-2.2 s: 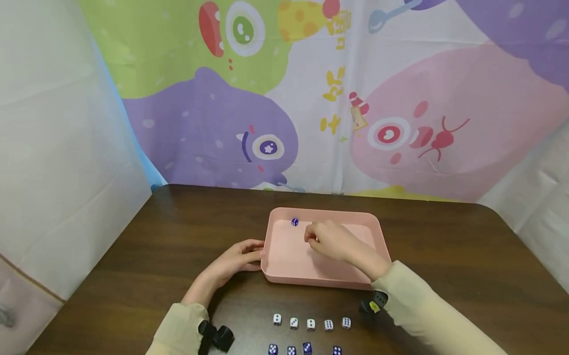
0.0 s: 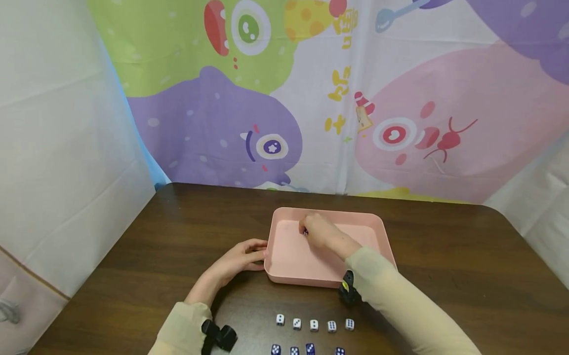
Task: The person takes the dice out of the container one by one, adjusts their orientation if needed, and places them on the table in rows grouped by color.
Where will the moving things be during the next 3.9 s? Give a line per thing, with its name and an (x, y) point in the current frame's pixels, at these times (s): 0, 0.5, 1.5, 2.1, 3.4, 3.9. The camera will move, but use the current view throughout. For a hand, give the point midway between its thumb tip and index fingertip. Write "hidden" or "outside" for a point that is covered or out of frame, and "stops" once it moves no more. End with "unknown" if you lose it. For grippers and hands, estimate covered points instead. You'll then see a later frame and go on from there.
blue die with white pips: (306, 232) (309, 234) (328, 253) (339, 273) (355, 337) (357, 350)
right hand: (300, 231) (301, 234) (320, 250) (327, 268) (347, 332) (352, 343)

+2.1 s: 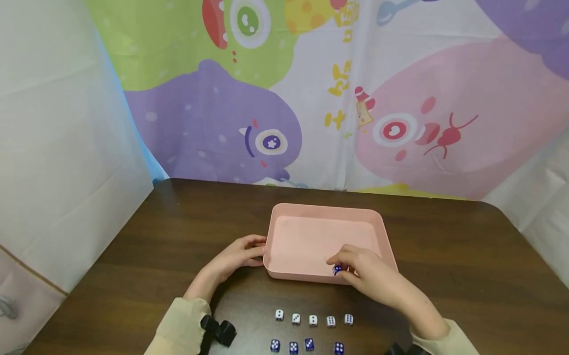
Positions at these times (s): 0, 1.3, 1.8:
blue die with white pips: (338, 269) (354, 333) (356, 346)
right hand: (327, 264) (346, 327) (351, 339)

